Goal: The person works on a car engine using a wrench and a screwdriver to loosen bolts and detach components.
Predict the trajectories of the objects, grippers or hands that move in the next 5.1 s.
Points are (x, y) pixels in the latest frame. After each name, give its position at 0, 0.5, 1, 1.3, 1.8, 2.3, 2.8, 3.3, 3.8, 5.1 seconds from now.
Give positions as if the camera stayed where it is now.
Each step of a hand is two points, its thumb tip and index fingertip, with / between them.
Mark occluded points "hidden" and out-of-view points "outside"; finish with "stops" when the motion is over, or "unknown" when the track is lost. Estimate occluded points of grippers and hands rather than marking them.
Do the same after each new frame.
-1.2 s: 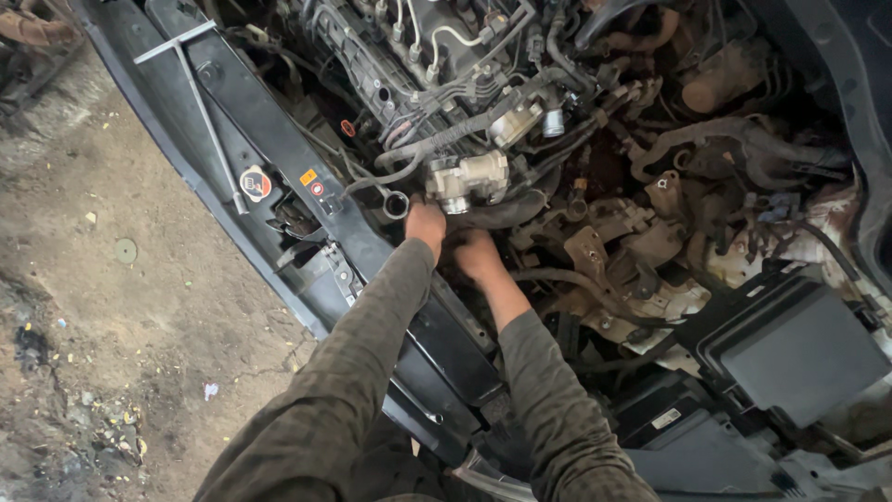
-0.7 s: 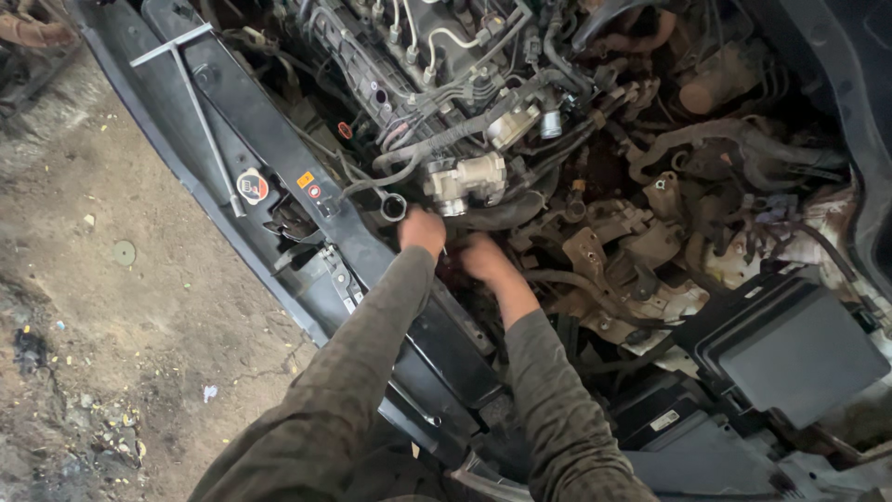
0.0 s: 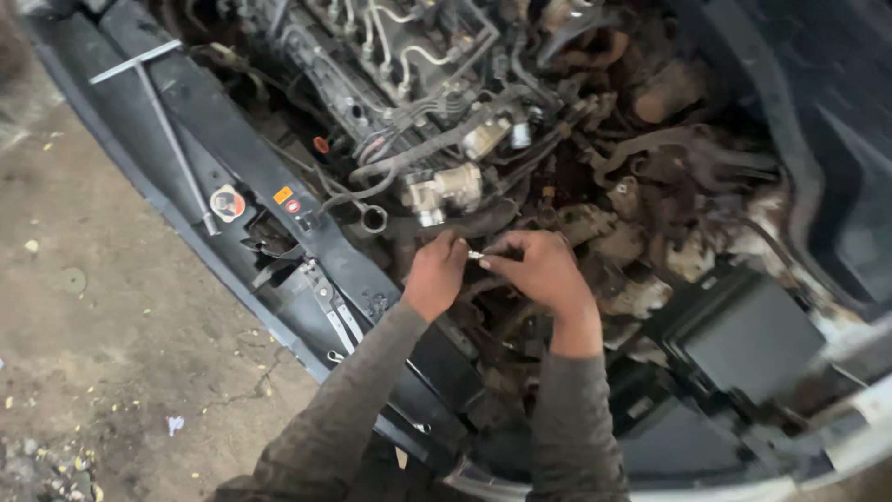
silver socket extension bar: (475, 255) (476, 380) (576, 433) outside outside outside (481, 292) (466, 308) (474, 315) hidden
small dark metal nut: hidden hidden hidden (485, 411) outside outside outside (818, 383) (735, 147) hidden
left hand: (462, 248)/(458, 253) (474, 339)/(487, 352) (485, 337)/(493, 339) (483, 343)/(539, 391) (453, 493)/outside outside (496, 304)/(502, 304) (465, 314)/(458, 300) (475, 324)/(473, 296) unknown
right hand: (485, 267)/(490, 256) (491, 404)/(501, 391) (576, 443)/(566, 432) (545, 495)/(554, 483) outside outside outside (875, 410)/(846, 366) (779, 139)/(758, 120) outside

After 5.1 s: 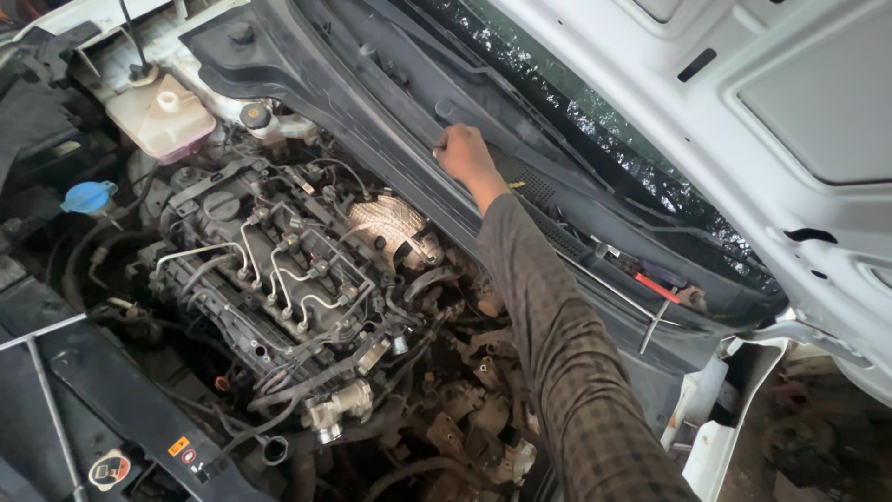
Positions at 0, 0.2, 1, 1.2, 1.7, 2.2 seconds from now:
right hand: (435, 151)/(442, 145) (437, 152)/(442, 145) (352, 414)/(369, 389) (313, 417)/(378, 378) stops

